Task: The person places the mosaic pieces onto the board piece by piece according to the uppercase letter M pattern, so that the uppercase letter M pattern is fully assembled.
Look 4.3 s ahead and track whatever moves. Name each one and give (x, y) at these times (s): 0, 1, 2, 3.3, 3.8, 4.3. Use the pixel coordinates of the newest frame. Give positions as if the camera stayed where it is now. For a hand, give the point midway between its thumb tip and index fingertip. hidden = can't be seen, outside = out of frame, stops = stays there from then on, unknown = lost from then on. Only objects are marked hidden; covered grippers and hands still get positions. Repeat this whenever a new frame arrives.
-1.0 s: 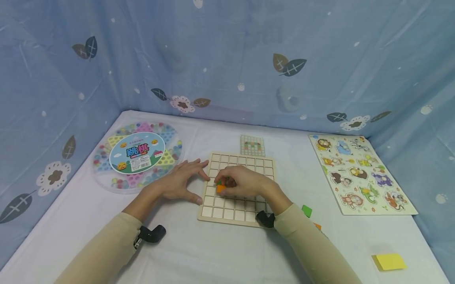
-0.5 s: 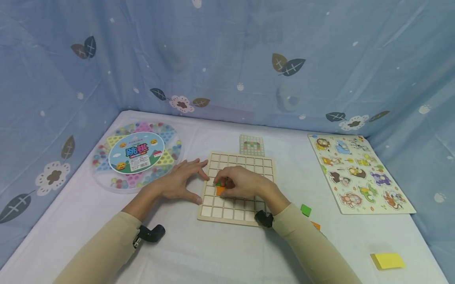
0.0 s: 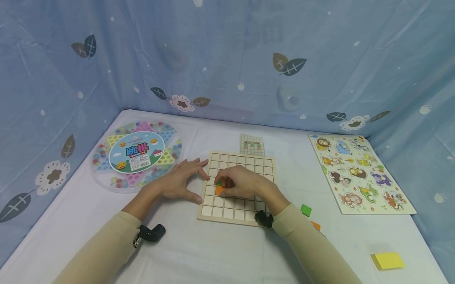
right hand: (219, 191) (246, 188) (286, 196) (310, 212) stops

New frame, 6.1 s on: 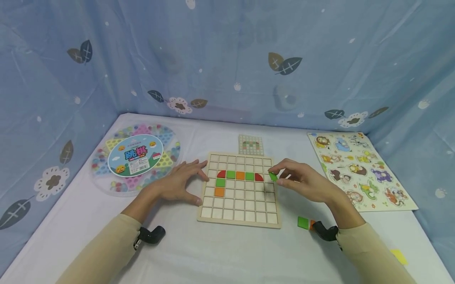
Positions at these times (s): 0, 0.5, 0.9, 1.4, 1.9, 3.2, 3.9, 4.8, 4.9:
green square mosaic tile: (273, 177) (260, 173) (252, 172) (246, 174) (240, 180) (239, 184) stops
right hand: (276, 179) (263, 176) (254, 175) (247, 175) (240, 181) (239, 184) (251, 179) (278, 191) (281, 193)

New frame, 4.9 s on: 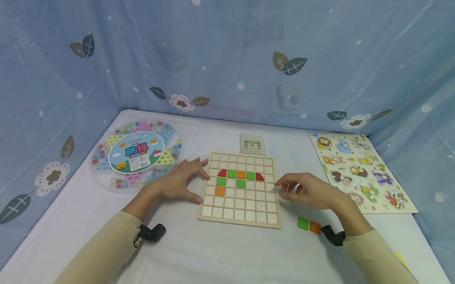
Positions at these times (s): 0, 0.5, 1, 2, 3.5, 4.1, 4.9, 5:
green square mosaic tile: (303, 223) (303, 223) (303, 223) (302, 216) (282, 184) (270, 179) (261, 182) (260, 184)
right hand: (282, 193) (287, 202) (294, 211) (295, 209) (282, 185) (270, 181) (259, 183) (259, 184)

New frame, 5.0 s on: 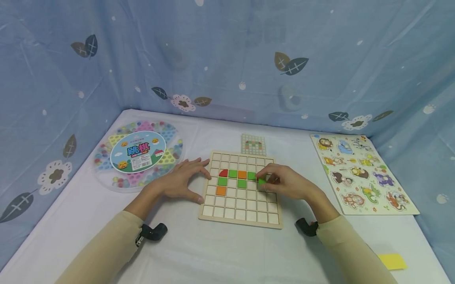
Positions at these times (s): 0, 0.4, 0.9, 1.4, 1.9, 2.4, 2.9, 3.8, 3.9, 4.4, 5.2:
right hand: (260, 184) (259, 184) (260, 185) (261, 185) (266, 186) (278, 190) (288, 192) (307, 205) (309, 207) (312, 220) (313, 218)

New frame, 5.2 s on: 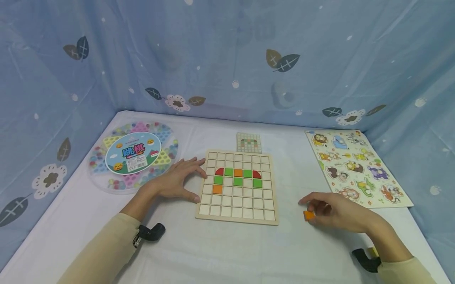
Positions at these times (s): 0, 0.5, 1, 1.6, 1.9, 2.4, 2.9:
orange square mosaic tile: (309, 215) (302, 203) (292, 190) (277, 181) (269, 182) (262, 185) (257, 190)
right hand: (308, 214) (304, 205) (295, 191) (279, 184) (270, 184) (261, 189) (256, 192)

